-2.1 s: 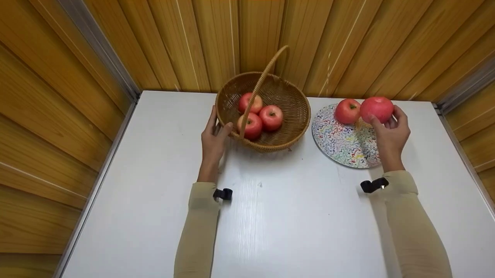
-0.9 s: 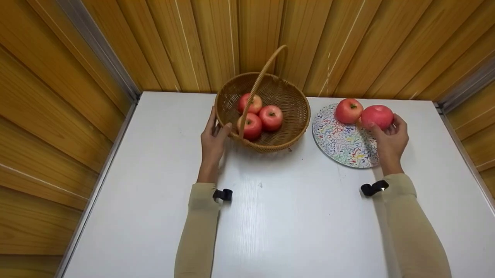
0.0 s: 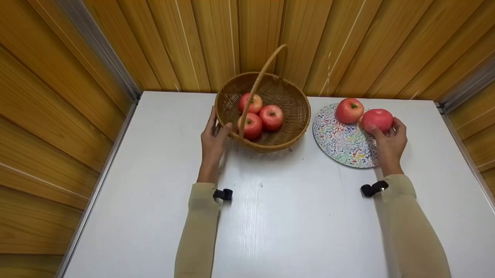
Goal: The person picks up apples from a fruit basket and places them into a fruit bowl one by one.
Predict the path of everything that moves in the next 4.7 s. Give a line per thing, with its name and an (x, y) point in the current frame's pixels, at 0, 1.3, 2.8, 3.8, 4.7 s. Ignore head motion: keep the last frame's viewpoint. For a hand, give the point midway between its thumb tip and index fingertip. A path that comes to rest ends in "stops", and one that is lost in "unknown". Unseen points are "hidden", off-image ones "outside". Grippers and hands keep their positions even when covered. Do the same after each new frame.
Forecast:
right hand: (388, 124) (388, 126) (360, 108) (301, 109) (279, 112)

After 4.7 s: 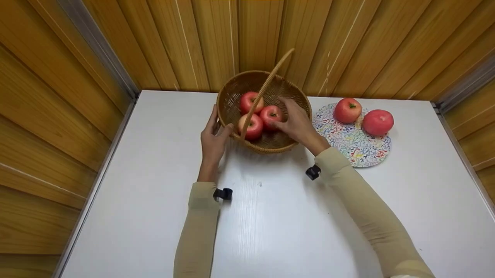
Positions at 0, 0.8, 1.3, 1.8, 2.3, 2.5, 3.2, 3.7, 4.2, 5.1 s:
red apple with stem: (271, 118) (271, 117) (271, 117) (273, 116) (275, 112) (275, 110) (284, 106) (292, 103) (305, 102) (329, 99)
right hand: (279, 112) (276, 117) (276, 119) (278, 118) (279, 113) (280, 111) (289, 106) (298, 105) (311, 103) (337, 100)

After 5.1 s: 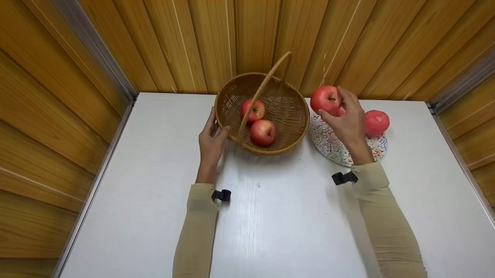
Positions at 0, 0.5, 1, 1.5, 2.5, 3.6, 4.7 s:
red apple with stem: (326, 100) (329, 104) (330, 109) (328, 113) (325, 119) stops
right hand: (333, 101) (337, 104) (337, 108) (335, 113) (331, 119) stops

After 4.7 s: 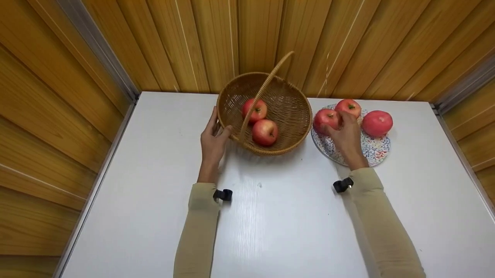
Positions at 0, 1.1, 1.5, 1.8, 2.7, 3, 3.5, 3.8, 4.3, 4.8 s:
right hand: (335, 122) (329, 112) (321, 112) (314, 114) (298, 117) (293, 117) (285, 120) (278, 123) (273, 129) (271, 132)

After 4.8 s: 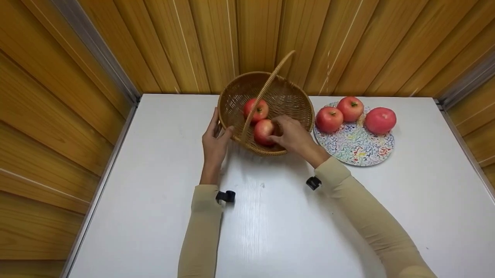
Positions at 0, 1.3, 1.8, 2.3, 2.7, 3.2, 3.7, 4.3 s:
red and yellow apple: (265, 132) (264, 130) (265, 129) (267, 124) (269, 120) (276, 117) (281, 117) (289, 120)
right hand: (273, 132) (269, 130) (271, 129) (271, 126) (272, 122) (280, 117) (285, 117) (295, 120)

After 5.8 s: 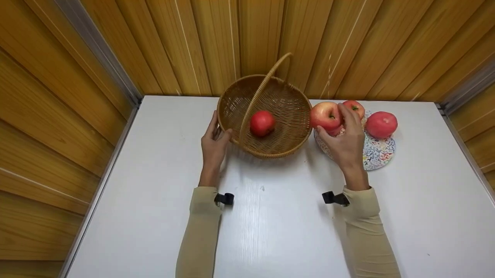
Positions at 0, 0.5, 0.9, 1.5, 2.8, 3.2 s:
red and yellow apple: (326, 117) (345, 116) (354, 116) (366, 121) (361, 132) (359, 134)
right hand: (333, 118) (352, 116) (361, 117) (373, 120) (369, 130) (367, 132)

